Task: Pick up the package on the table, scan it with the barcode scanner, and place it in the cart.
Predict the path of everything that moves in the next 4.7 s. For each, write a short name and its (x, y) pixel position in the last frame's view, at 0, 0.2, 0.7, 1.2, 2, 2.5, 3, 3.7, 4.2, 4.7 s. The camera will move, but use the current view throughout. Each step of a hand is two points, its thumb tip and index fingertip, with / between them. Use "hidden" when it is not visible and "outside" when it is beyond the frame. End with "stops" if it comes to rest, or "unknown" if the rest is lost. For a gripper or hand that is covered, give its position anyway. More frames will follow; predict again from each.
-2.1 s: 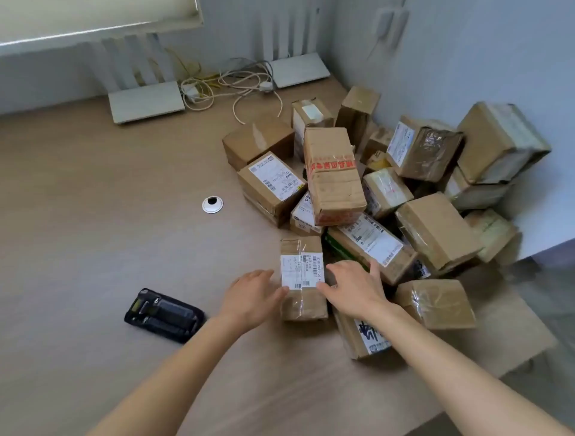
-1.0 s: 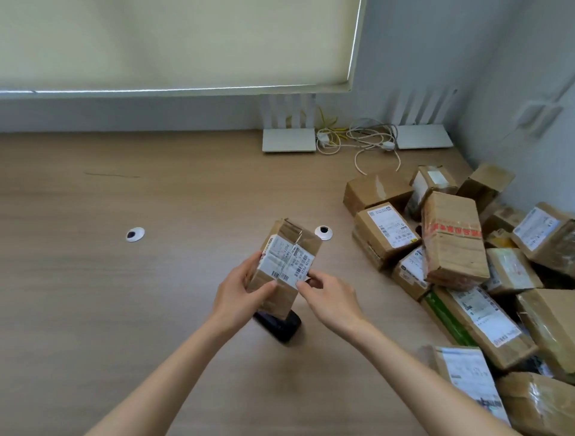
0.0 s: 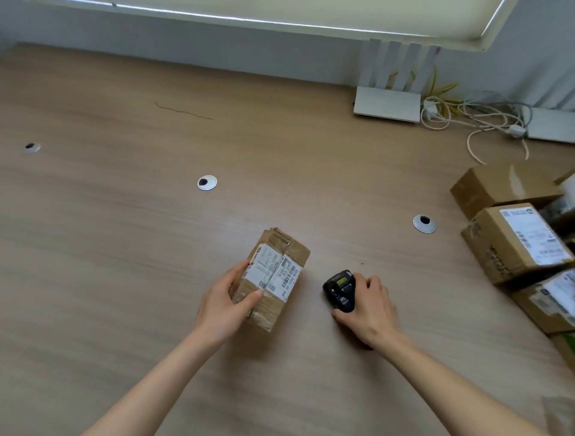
small taped box with white label: (271, 278) (270, 269) (274, 228) (218, 319) hidden hidden hidden hidden hidden hidden
black handheld barcode scanner: (343, 295) (347, 286) (406, 258) outside hidden hidden hidden hidden hidden hidden
left hand: (261, 294)/(250, 262) (259, 286)/(248, 254) (250, 253)/(240, 202) (142, 415)/(105, 227) unknown
right hand: (334, 310)/(352, 277) (336, 304)/(352, 274) (380, 269)/(407, 225) unknown

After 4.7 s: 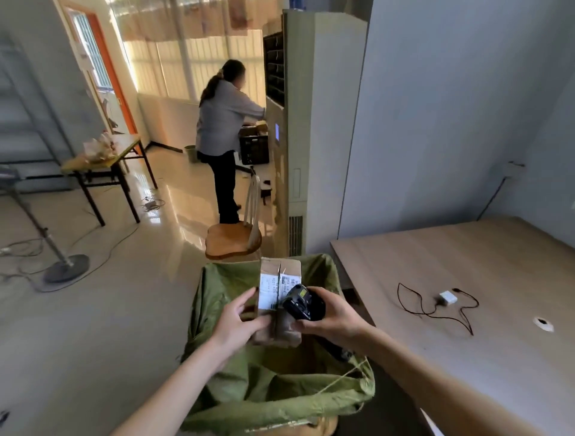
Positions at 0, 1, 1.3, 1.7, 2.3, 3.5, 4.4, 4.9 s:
small taped box with white label: (278, 301) (269, 345) stops
black handheld barcode scanner: (311, 310) (318, 303) (450, 313) hidden hidden hidden hidden hidden
left hand: (271, 320)/(256, 288) (277, 300)/(274, 290) (376, 281)/(363, 257) outside unknown
right hand: (293, 328)/(300, 293) (305, 311)/(318, 291) (434, 326)/(451, 308) unknown

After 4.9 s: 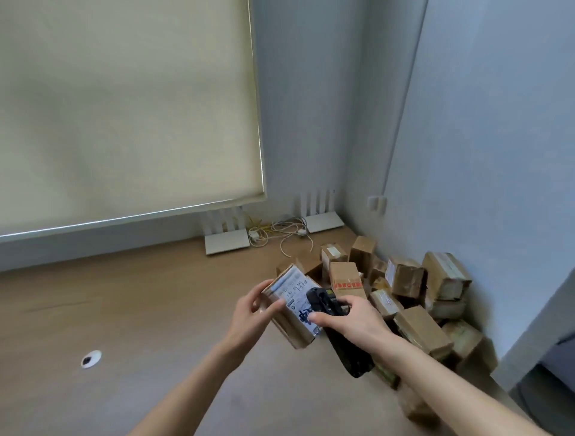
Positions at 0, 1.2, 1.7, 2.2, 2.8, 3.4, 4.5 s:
black handheld barcode scanner: (338, 331) outside outside outside hidden hidden hidden
small box with black-scribbled label: (293, 306) outside outside outside hidden hidden hidden
left hand: (286, 302)/(277, 281) outside outside outside unknown
right hand: (307, 316)/(326, 300) outside outside outside unknown

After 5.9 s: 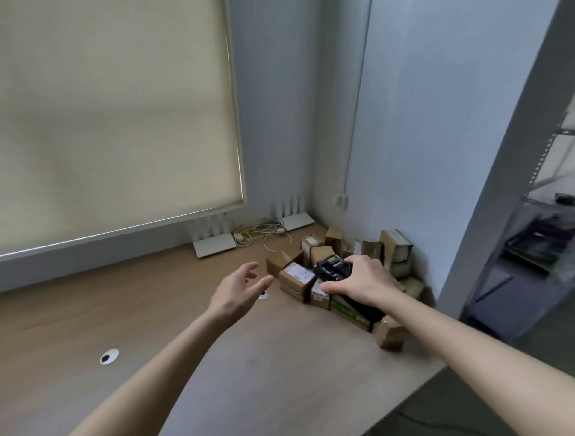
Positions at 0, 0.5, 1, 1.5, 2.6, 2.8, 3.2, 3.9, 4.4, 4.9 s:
black handheld barcode scanner: (338, 275) (362, 258) (356, 272) (349, 279) (351, 237) (353, 229) (360, 234) (319, 242) (248, 281) (210, 317)
long box with red-printed tape: (322, 255) (322, 255) (322, 255) (329, 264) (317, 219) (314, 215) (313, 217) (266, 245) (177, 314) (97, 345)
left hand: (272, 276)/(258, 264) (311, 245)/(302, 239) (321, 247)/(313, 242) (328, 252)/(318, 243) (301, 212)/(294, 205) (292, 205)/(285, 204) (286, 220)/(280, 212) (249, 261)/(232, 244) (148, 331)/(147, 302) (56, 373)/(55, 337)
right hand: (316, 286)/(336, 271) (343, 256)/(361, 256) (339, 262)/(355, 270) (338, 264)/(349, 277) (338, 220)/(352, 228) (340, 213)/(353, 220) (342, 220)/(357, 217) (295, 231)/(313, 218) (210, 284)/(235, 251) (197, 345)/(209, 301)

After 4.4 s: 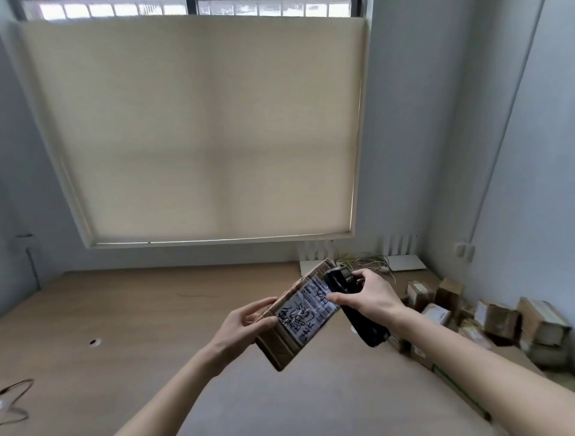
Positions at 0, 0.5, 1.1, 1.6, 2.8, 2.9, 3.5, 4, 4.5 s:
black handheld barcode scanner: (356, 306) (321, 326) (318, 327) (274, 327) hidden hidden outside outside outside
long box with red-printed tape: (297, 315) (249, 318) (244, 316) (201, 325) hidden hidden hidden hidden hidden
left hand: (279, 320)/(278, 299) (228, 326)/(227, 304) (222, 324)/(221, 301) (177, 338)/(173, 315) unknown
right hand: (325, 298)/(348, 277) (309, 345)/(321, 313) (312, 347)/(321, 313) (264, 352)/(273, 312) unknown

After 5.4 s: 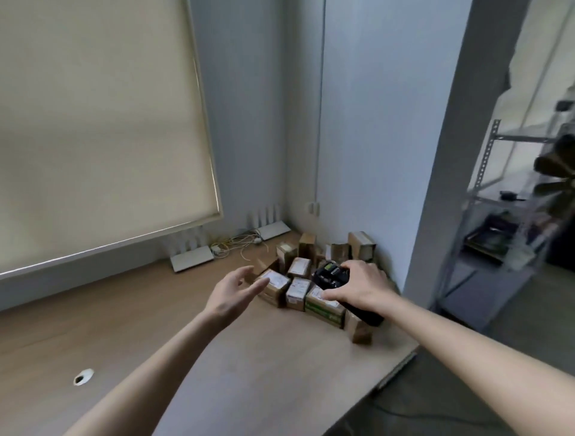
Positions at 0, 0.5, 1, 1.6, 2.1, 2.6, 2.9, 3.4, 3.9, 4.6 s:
black handheld barcode scanner: (337, 282) (379, 262) (381, 279) (376, 290) (378, 279) (346, 264) (314, 258) (281, 257) (243, 261) (163, 306)
brown box with blue-and-white label: hidden (354, 284) (354, 284) (355, 282) (356, 271) (319, 256) (280, 250) (241, 244) (169, 265) (44, 341)
left hand: (268, 279)/(254, 269) (324, 249)/(315, 245) (343, 261)/(337, 258) (353, 272)/(347, 268) (350, 261)/(344, 264) (309, 257)/(304, 251) (260, 240)/(258, 248) (222, 243)/(217, 235) (150, 260)/(146, 249) outside
right hand: (316, 296)/(332, 275) (362, 263)/(377, 259) (364, 273)/(378, 278) (362, 277)/(374, 288) (363, 263)/(376, 271) (330, 253)/(337, 256) (295, 246)/(303, 243) (261, 257)/(266, 246) (239, 277)/(237, 260) (166, 325)/(160, 301)

